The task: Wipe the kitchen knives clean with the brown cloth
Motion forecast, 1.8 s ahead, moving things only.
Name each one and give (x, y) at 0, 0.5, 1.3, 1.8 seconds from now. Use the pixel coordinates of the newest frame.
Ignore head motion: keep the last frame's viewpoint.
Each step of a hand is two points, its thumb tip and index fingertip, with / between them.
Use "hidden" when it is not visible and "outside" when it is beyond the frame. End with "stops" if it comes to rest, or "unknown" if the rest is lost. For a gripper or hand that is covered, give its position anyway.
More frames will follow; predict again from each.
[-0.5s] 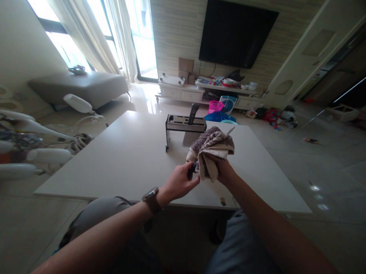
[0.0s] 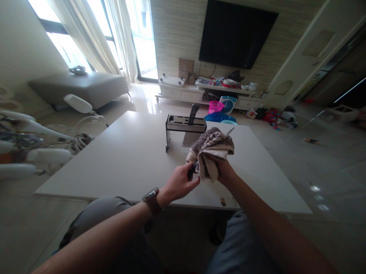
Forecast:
brown and beige cloth: (211, 151) (212, 150) (213, 149) (235, 140)
left hand: (199, 178)/(197, 175) (203, 169)/(196, 176) (199, 165)/(197, 172) (199, 171)/(194, 178)

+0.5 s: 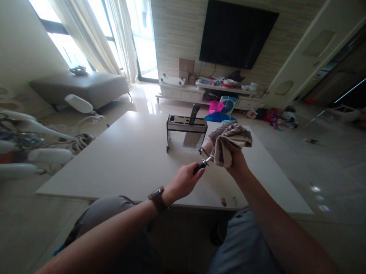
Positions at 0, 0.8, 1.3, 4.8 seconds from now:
brown and beige cloth: (213, 150) (214, 149) (236, 140) (235, 144)
black-handled honing steel: (210, 158) (206, 156) (209, 160) (150, 168)
black-handled cleaver: (192, 126) (192, 126) (192, 126) (213, 71)
left hand: (204, 169)/(197, 176) (200, 165)/(198, 172) (201, 171)/(195, 178) (191, 29)/(187, 32)

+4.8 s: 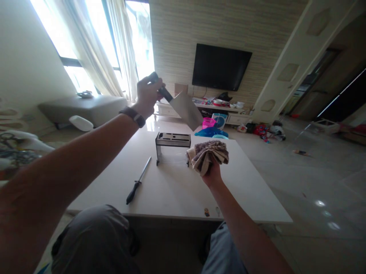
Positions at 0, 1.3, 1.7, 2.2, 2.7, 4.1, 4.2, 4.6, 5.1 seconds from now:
brown and beige cloth: (207, 156) (180, 171) (184, 167) (187, 169) (176, 175) stops
black-handled cleaver: (180, 105) (179, 159) (173, 164) (175, 170) (172, 168) stops
left hand: (164, 81)/(163, 82) (178, 192)/(176, 193) (173, 197)/(167, 199) (174, 203)/(167, 204) (173, 201)/(171, 201) (174, 201)/(169, 202) stops
right hand: (208, 152)/(205, 151) (176, 173)/(180, 166) (177, 168)/(181, 163) (180, 168)/(182, 165) (171, 177)/(173, 173) stops

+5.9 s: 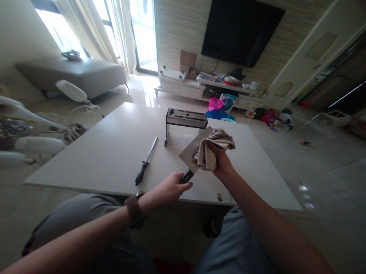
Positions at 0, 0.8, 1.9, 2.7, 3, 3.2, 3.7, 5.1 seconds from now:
brown and beige cloth: (214, 147) (220, 145) (232, 142) (226, 143) (237, 142) (244, 140) (235, 143) (210, 155)
black-handled cleaver: (194, 155) (198, 153) (198, 153) (202, 154) (209, 154) (213, 152) (203, 144) (201, 143)
left hand: (194, 184)/(186, 187) (195, 184)/(189, 187) (193, 185)/(187, 187) (196, 185)/(190, 186) (201, 184)/(195, 185) (204, 182)/(198, 183) (199, 175)/(194, 176) (199, 181)/(201, 177)
right hand: (208, 145)/(207, 142) (215, 143)/(215, 141) (228, 136)/(227, 136) (222, 138)/(222, 136) (235, 134)/(234, 134) (241, 132)/(240, 131) (235, 137)/(233, 136) (206, 149)/(207, 147)

